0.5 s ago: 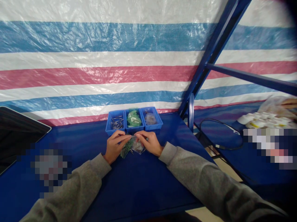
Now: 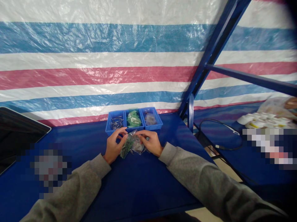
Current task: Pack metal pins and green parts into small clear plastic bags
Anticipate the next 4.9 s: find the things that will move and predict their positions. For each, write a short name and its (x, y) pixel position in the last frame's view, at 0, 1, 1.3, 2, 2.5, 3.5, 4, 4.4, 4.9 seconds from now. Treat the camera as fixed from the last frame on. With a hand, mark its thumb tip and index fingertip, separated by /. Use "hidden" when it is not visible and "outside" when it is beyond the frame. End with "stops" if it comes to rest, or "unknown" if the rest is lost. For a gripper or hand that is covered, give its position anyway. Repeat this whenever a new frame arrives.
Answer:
small clear plastic bag: (132, 136) (133, 137) (133, 136) (133, 136) (133, 137) (145, 117) (149, 118) hidden hidden
left hand: (127, 136)/(127, 129) (129, 139)/(130, 138) (130, 139)/(131, 137) (129, 138)/(132, 138) (130, 139)/(132, 137) (126, 136)/(128, 134) (126, 136)/(128, 134) (126, 136)/(129, 135) (130, 139)/(131, 134)
right hand: (139, 136)/(136, 135) (137, 137)/(135, 137) (137, 136)/(137, 137) (137, 136)/(136, 137) (137, 137)/(136, 138) (150, 119)/(147, 121) (139, 134)/(136, 132) (139, 141)/(136, 138) (138, 134)/(135, 135)

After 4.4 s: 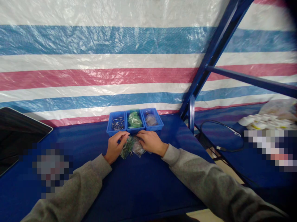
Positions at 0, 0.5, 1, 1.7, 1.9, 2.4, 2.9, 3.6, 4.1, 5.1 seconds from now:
small clear plastic bag: (138, 143) (135, 139) stops
left hand: (127, 137)/(130, 135) (131, 139)/(133, 135) (130, 140)/(132, 139) (130, 140)/(134, 137) (130, 140)/(133, 136) (130, 139)/(132, 138) (130, 140)/(132, 138) (131, 140)/(133, 139) (129, 140)/(131, 139) (131, 141)/(132, 140)
right hand: (140, 142)/(136, 139) (139, 135)/(136, 136) (137, 139)/(136, 139) (137, 139)/(134, 140) (138, 138)/(135, 139) (139, 137)/(137, 137) (139, 137)/(137, 138) (139, 137)/(137, 139) (137, 139)/(135, 138) (137, 140)/(135, 140)

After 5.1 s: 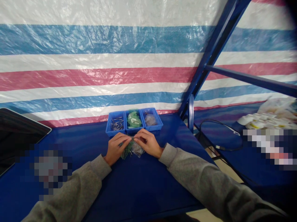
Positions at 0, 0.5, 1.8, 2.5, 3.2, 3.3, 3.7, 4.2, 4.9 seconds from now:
left hand: (130, 141)/(132, 140) (128, 140)/(130, 139) (131, 140)/(132, 141) (129, 140)/(131, 139) (128, 140)/(131, 136) (128, 140)/(130, 134) (129, 139)/(130, 136) (129, 140)/(131, 139) (130, 140)/(130, 139)

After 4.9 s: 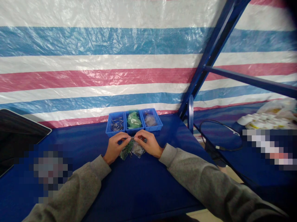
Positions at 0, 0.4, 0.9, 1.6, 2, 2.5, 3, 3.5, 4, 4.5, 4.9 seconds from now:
small clear plastic bag: (133, 141) (133, 140) (133, 140) (133, 141) (134, 141) (134, 142) (133, 142) (133, 143) (136, 154) stops
left hand: (130, 140)/(130, 139) (131, 140)/(131, 141) (131, 141)/(131, 142) (130, 140)/(131, 137) (129, 140)/(131, 139) (129, 141)/(131, 140) (128, 141)/(131, 140) (129, 140)/(130, 135) stops
right hand: (136, 139)/(135, 140) (135, 140)/(135, 141) (135, 139)/(135, 141) (136, 139)/(135, 138) (136, 140)/(135, 138) (137, 139)/(134, 139) (136, 140)/(135, 139) (138, 137)/(137, 138) (134, 156)/(135, 149) (134, 152)/(134, 147) (133, 149)/(136, 147)

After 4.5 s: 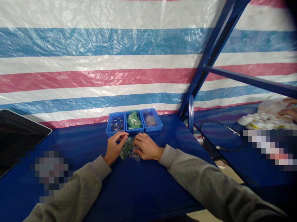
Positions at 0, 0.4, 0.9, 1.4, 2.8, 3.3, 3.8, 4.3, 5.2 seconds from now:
small clear plastic bag: (135, 154) (136, 152) (137, 141) (133, 139) (134, 140) (146, 121) (150, 119) hidden hidden
left hand: (127, 138)/(128, 135) (127, 138)/(129, 135) (131, 141)/(133, 138) (129, 140)/(131, 138) (129, 141)/(132, 137) (126, 137)/(128, 136) (127, 138)/(128, 137) (127, 138)/(129, 138) (131, 141)/(132, 140)
right hand: (134, 152)/(134, 147) (134, 149)/(136, 148) (139, 135)/(140, 136) (137, 139)/(136, 135) (138, 137)/(136, 137) (148, 125)/(147, 125) (141, 135)/(141, 137) (143, 141)/(144, 140) (139, 136)/(138, 137)

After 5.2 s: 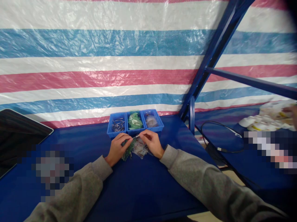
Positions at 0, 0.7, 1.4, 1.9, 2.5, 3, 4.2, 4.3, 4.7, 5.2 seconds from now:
small metal pin: (136, 137) (135, 137) (135, 136) (135, 137) (135, 139) (134, 137) (120, 129) stops
left hand: (132, 140)/(133, 140) (131, 140)/(133, 140) (131, 140)/(134, 139) (131, 139)/(133, 140) (131, 141)/(134, 140) (130, 140)/(133, 138) (120, 131)/(120, 129) (121, 131)/(122, 129) stops
right hand: (141, 136)/(140, 137) (140, 137)/(138, 138) (140, 137)/(140, 140) (139, 138)/(138, 138) (139, 137)/(139, 143) (139, 138)/(137, 139) stops

